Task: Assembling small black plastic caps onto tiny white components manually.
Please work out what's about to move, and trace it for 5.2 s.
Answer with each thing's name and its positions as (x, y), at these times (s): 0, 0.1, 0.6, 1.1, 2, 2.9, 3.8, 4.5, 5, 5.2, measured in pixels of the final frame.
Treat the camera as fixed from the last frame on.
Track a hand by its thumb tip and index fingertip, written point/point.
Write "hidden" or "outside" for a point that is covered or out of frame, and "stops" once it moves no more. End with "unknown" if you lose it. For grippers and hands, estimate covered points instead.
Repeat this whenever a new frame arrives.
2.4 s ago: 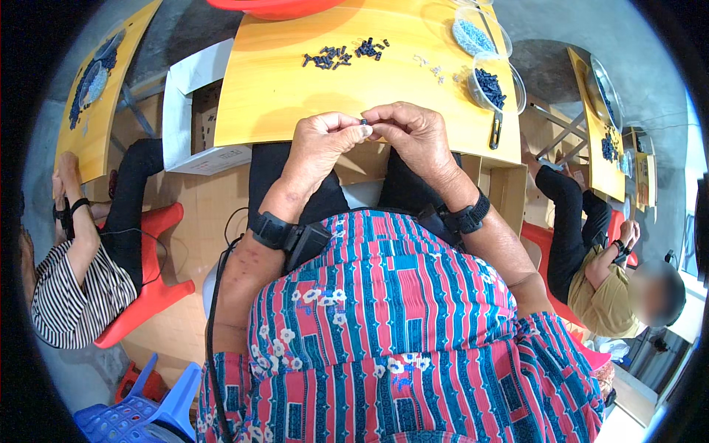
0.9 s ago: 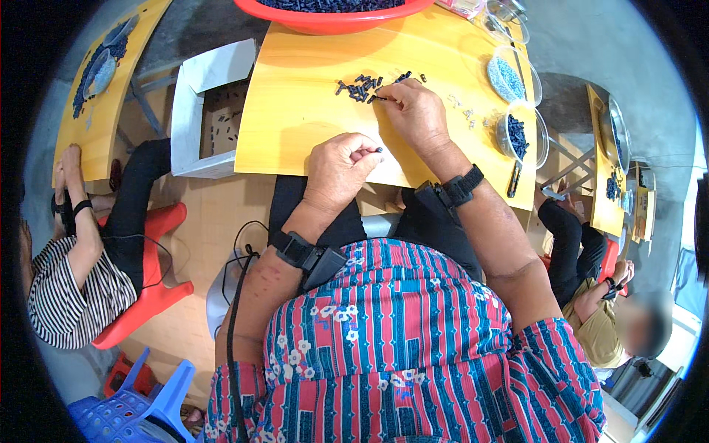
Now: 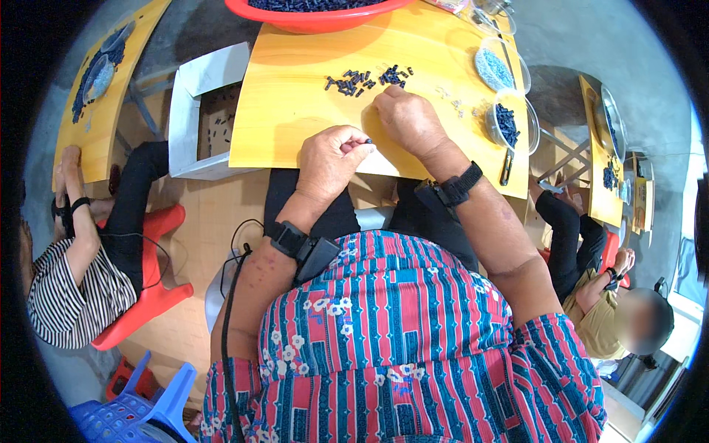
small dark plastic sleeve: (378, 111) (378, 114) (383, 124) (383, 125) (379, 136) (373, 144) stops
right hand: (385, 111)/(383, 107) (384, 114)/(381, 110) (387, 127)/(378, 124) (388, 126)/(383, 124) (387, 134)/(378, 127) (378, 143)/(371, 134) (379, 144)/(367, 141) (377, 143)/(363, 139) (379, 141)/(368, 133) (379, 142)/(369, 136)

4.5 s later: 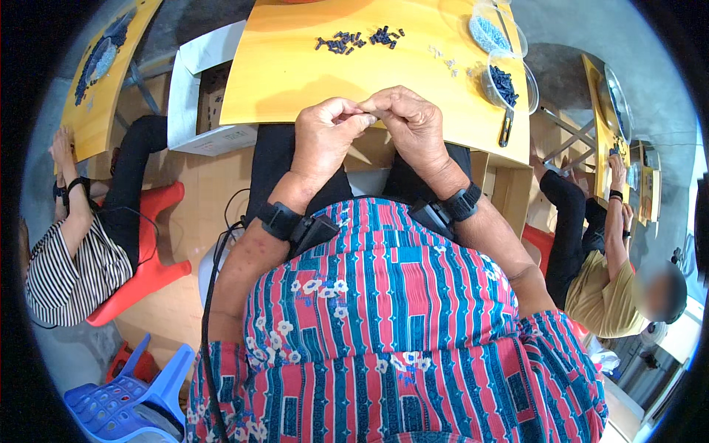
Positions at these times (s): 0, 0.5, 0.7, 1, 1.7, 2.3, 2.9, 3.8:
right hand: (379, 112)/(363, 106) (381, 110)/(369, 102) (381, 112)/(370, 106) (379, 115)/(368, 110) (382, 109)/(374, 106) (380, 111)/(373, 113) (385, 107)/(378, 108) (374, 115)/(376, 116)

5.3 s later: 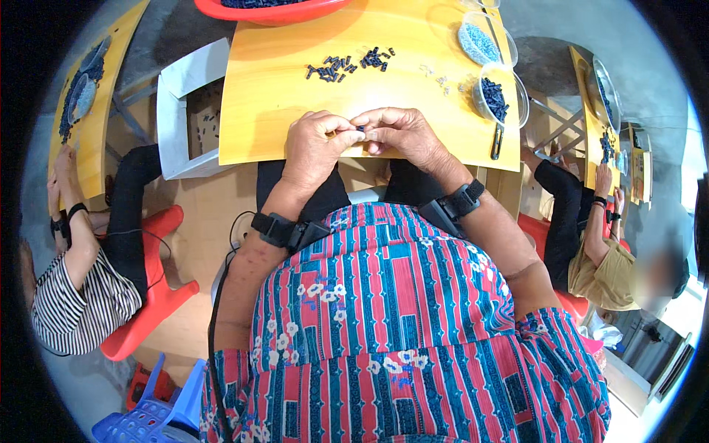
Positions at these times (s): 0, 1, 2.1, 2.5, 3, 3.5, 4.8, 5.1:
small black plastic cap: hidden hidden (391, 63) (393, 65) (378, 90) (361, 112) (358, 123) (359, 126)
left hand: (355, 134)/(349, 131) (353, 135)/(358, 125) (351, 144)/(356, 141) (354, 147)/(359, 142) (350, 134)/(353, 115) (359, 120)/(359, 109) (356, 130)/(356, 124) (357, 132)/(356, 126)
right hand: (369, 133)/(354, 124) (492, 79)/(495, 74) (395, 80)/(399, 68) (391, 73)/(397, 61) (380, 97)/(381, 90) (367, 115)/(363, 119) (438, 104)/(439, 100) (445, 95)/(445, 93)

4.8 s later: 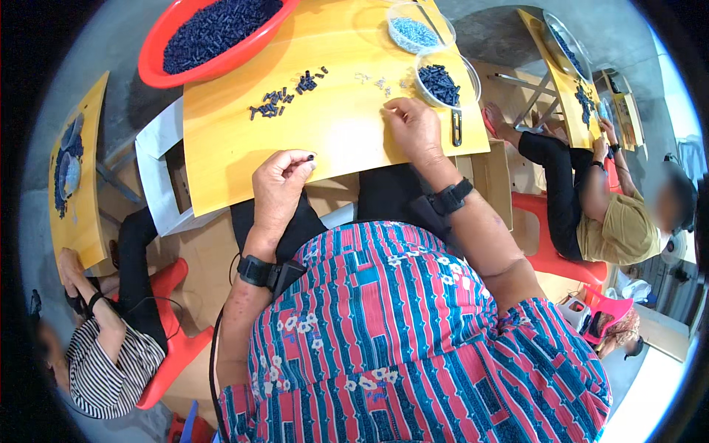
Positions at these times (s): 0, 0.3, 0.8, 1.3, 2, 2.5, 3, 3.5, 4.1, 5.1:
tiny white component: hidden hidden hidden hidden (386, 112) (386, 112) hidden hidden (337, 130) (318, 151)
right hand: (387, 114)/(387, 110) (393, 103)/(392, 101) (395, 110)/(391, 105) (392, 104)/(387, 100) (393, 105)/(392, 103) (398, 112)/(394, 110) (397, 118)/(391, 117) (393, 118)/(392, 115) (344, 128)/(343, 131) (322, 163)/(317, 151)

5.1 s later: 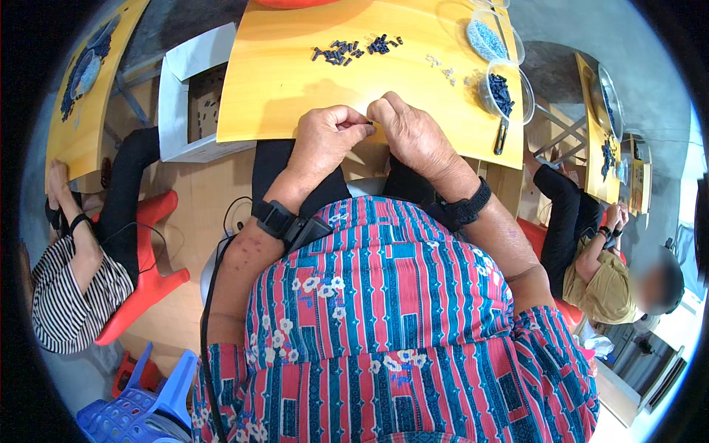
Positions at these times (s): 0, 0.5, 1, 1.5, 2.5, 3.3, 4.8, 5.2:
tiny white component: (383, 113) (371, 120) (373, 121) (363, 128) hidden hidden hidden hidden
small dark plastic sleeve: hidden hidden hidden hidden (360, 71) (373, 99) (375, 112) (369, 117)
right hand: (379, 127)/(379, 114) (379, 120)/(372, 112) (381, 121)/(371, 116) (383, 128)/(363, 118) (370, 74)/(366, 69) (380, 103)/(379, 94) (382, 110)/(378, 107) (377, 114)/(374, 111)

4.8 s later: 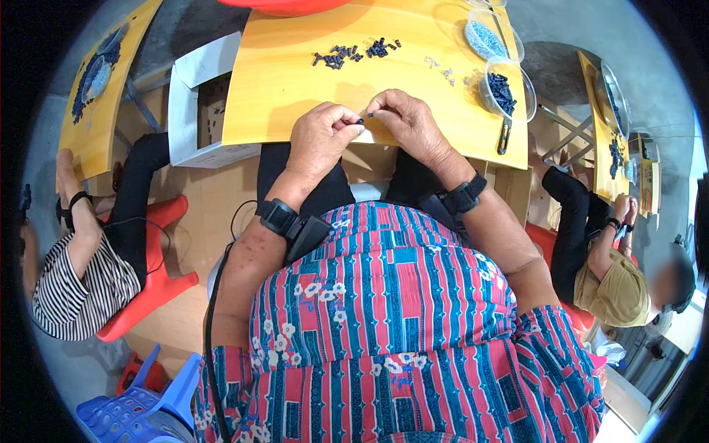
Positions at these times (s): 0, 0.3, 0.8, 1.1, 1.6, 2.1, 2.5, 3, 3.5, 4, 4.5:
right hand: (377, 114)/(373, 110) (372, 117)/(369, 115) (370, 119)/(368, 112) (369, 119)/(368, 111) (364, 120)/(360, 110) (365, 115)/(358, 114) stops

